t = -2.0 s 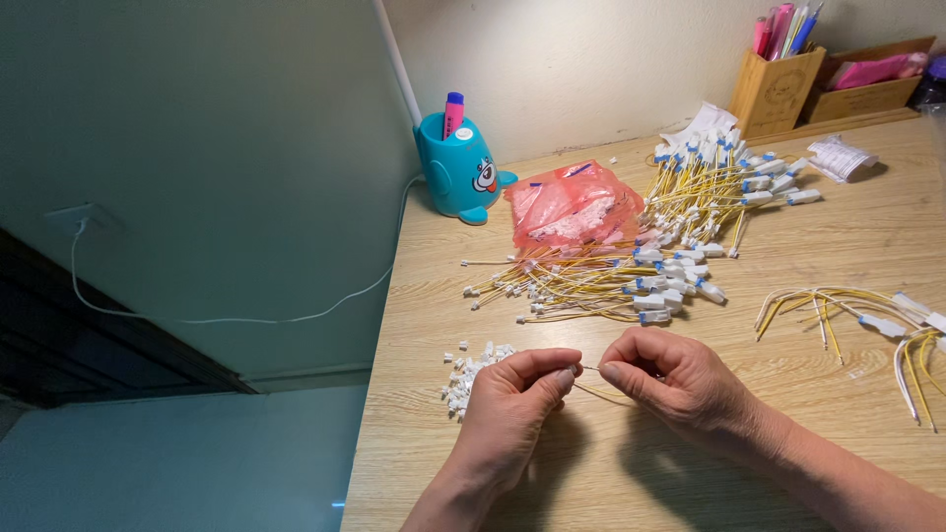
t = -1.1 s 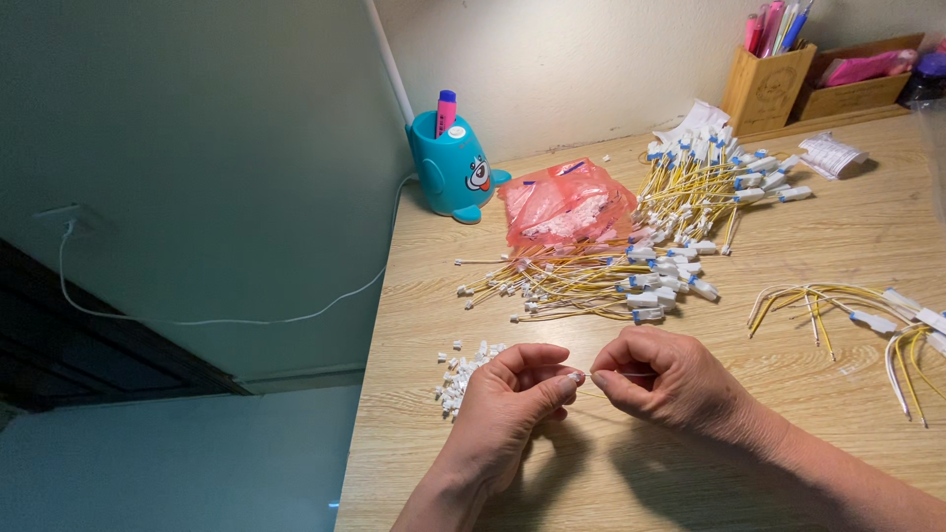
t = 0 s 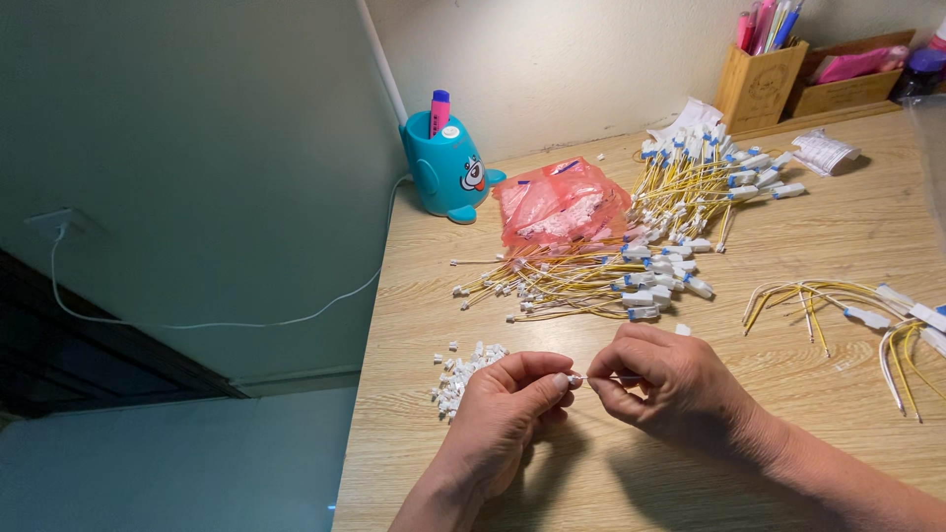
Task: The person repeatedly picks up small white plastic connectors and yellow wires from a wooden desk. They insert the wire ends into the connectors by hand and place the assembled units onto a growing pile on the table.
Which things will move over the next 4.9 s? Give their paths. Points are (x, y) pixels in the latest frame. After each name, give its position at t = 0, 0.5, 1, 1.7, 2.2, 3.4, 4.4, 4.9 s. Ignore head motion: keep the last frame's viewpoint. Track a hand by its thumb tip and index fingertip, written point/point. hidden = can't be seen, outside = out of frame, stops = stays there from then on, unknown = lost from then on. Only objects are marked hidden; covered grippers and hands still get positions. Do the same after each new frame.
yellow and white wire pair with white-blue plug: (630, 380) (632, 384) (632, 385) (632, 386) (629, 393) (627, 385) (604, 383) (597, 379)
left hand: (569, 381)/(569, 366) (571, 378)/(558, 355) (570, 379)/(559, 356) (571, 381)/(565, 363) (579, 388)/(571, 369) (568, 363)/(556, 339) (565, 367)/(548, 352) (561, 365)/(548, 350)
right hand: (597, 380)/(598, 381) (600, 376)/(605, 384) (598, 373)/(601, 383) (597, 373)/(602, 385) (596, 385)/(597, 390) (614, 413)/(604, 410) (588, 378)/(597, 382) (583, 384)/(597, 385)

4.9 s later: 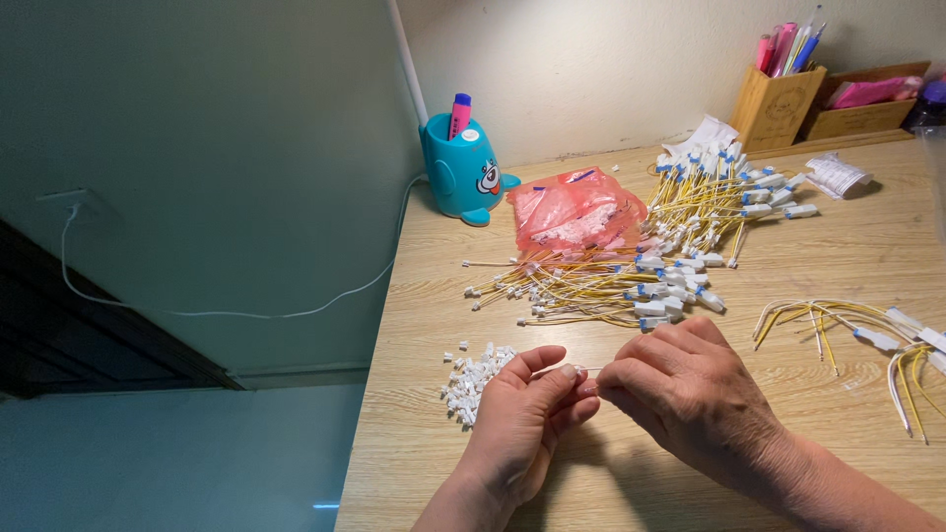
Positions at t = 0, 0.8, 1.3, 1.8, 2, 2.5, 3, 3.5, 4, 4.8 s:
yellow and white wire pair with white-blue plug: (609, 384) (617, 381) (618, 382) (619, 384) (619, 383) (642, 366) (613, 320) (608, 326) (610, 330) (628, 327)
small white plastic connector: (578, 369) (588, 373) (590, 376) (592, 377) (593, 377) (586, 366) (582, 323) (583, 330) (587, 335) (584, 327)
left hand: (573, 368)/(558, 354) (586, 374)/(569, 357) (587, 376)/(571, 358) (589, 377)/(576, 357) (590, 376)/(576, 357) (582, 367)/(566, 348) (580, 323)/(564, 307) (579, 330)/(564, 315) (587, 335)/(574, 323) (582, 327)/(570, 314)
right hand: (596, 388)/(610, 389) (606, 367)/(616, 381) (610, 366)/(621, 382) (611, 367)/(622, 384) (610, 365)/(625, 387) (598, 368)/(613, 367) (591, 323)/(609, 328) (591, 326)/(614, 337) (590, 333)/(613, 342) (595, 333)/(607, 338)

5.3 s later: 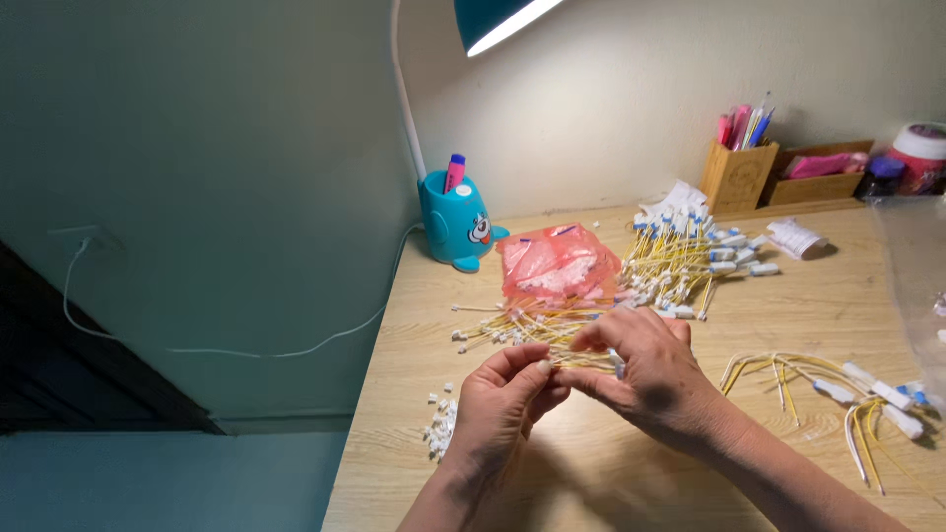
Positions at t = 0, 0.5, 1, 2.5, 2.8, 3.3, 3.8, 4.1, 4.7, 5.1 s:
yellow and white wire pair with white-blue plug: (594, 361) (565, 335) (575, 337) (567, 329) (566, 321) hidden hidden hidden hidden hidden
small white plastic connector: (553, 364) (490, 342) (500, 344) (494, 337) (495, 334) hidden hidden hidden hidden hidden
yellow and white wire pair with white-blue plug: (788, 365) (788, 365) (788, 365) (788, 365) (788, 365) (788, 365) (788, 365) (813, 353) (692, 351) (622, 379)
left hand: (549, 364)/(545, 352) (485, 343)/(486, 327) (501, 345)/(495, 327) (495, 341)/(482, 329) (497, 343)/(485, 328) (496, 352)/(492, 328) (517, 360)/(520, 337) (542, 369)/(540, 339) (564, 370)/(569, 351) (562, 370)/(566, 383)
right hand: (561, 380)/(578, 350) (627, 340)/(596, 341) (638, 335)/(615, 328) (636, 322)/(633, 318) (620, 315)/(622, 311) (784, 316)/(782, 315) (818, 389)/(839, 396) (857, 355)/(895, 385) (728, 354)/(740, 370) (670, 384)/(675, 395)

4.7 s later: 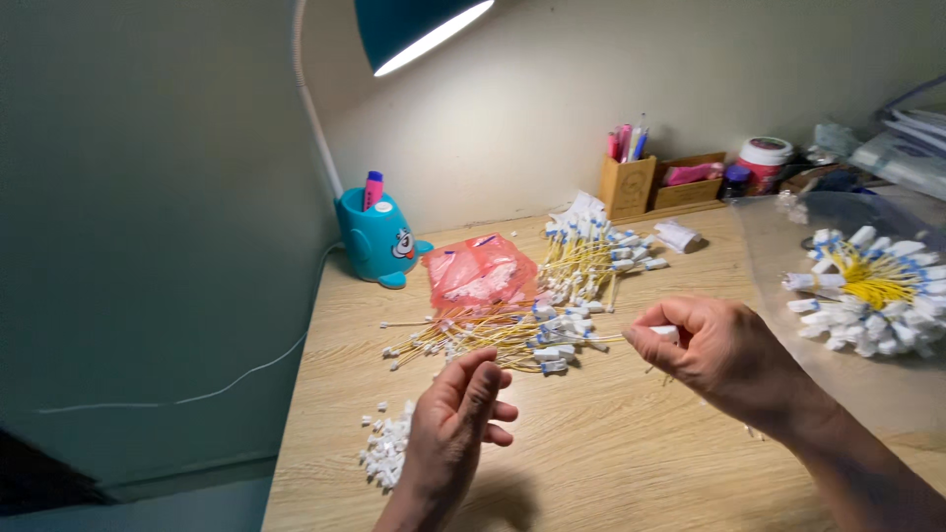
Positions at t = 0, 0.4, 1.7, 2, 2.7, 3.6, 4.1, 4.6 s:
yellow and white wire pair with white-blue plug: (603, 340) (546, 374) (549, 442) (558, 452) (547, 471) (542, 463) stops
left hand: (493, 371)/(497, 354) (492, 372)/(497, 384) (497, 422)/(507, 416) (430, 406)/(432, 389) (439, 439)/(434, 425) (431, 431)/(430, 435) (464, 420)/(471, 413) (466, 416)/(470, 413)
right hand: (632, 338)/(642, 352) (587, 372)/(593, 382) (507, 419)/(506, 426) (515, 420)/(516, 432) (500, 457)/(501, 455) (499, 451)/(491, 454) (501, 436)/(496, 446) (503, 424)/(498, 436)

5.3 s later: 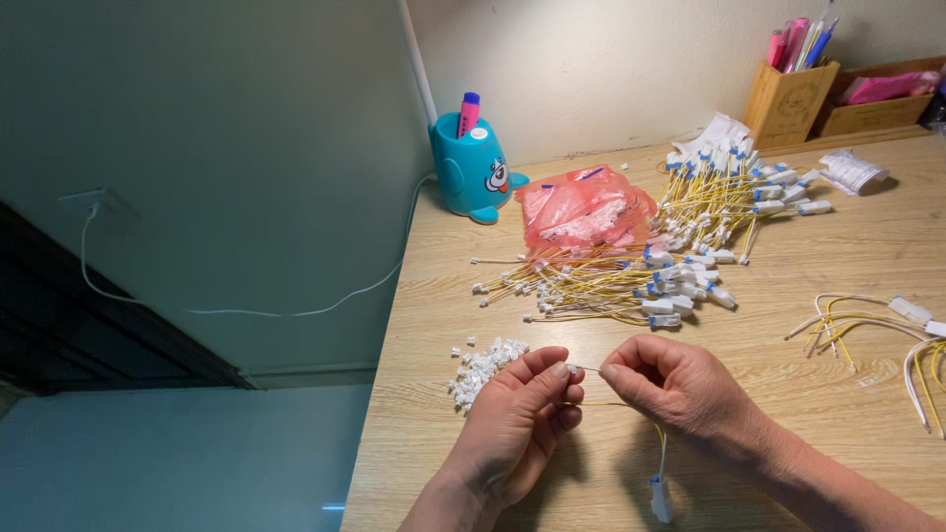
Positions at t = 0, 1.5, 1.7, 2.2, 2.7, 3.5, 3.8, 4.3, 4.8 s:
yellow and white wire pair with white-blue plug: (647, 414) (666, 427) (666, 429) (653, 380) (608, 391) (635, 381) stops
small white plastic connector: (571, 366) (591, 379) (593, 382) (584, 372) (575, 371) (581, 373) stops
left hand: (568, 370)/(562, 355) (587, 380)/(572, 359) (590, 382)/(575, 361) (577, 370)/(560, 353) (568, 370)/(543, 358) (578, 372)/(557, 358) stops
right hand: (606, 372)/(608, 386) (609, 385)/(614, 393) (604, 388)/(611, 396) (598, 388)/(598, 358) (585, 409)/(589, 398) (613, 377)/(623, 390) stops

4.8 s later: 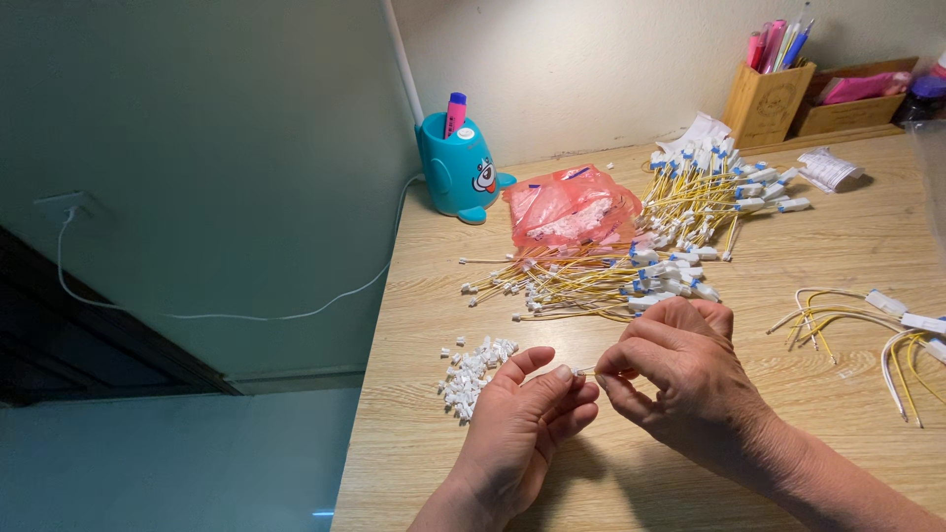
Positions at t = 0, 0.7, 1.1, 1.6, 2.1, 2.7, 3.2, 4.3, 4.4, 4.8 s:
small white plastic connector: (571, 371) (571, 372) (576, 373) (577, 378) (578, 380) (582, 381) (581, 380) (584, 382) stops
left hand: (568, 371)/(548, 357) (568, 373)/(551, 358) (571, 371)/(567, 364) (574, 377)/(578, 369) (574, 378)/(579, 371) (580, 379)/(574, 368) (578, 380)/(564, 362) (579, 384)/(564, 356) stops

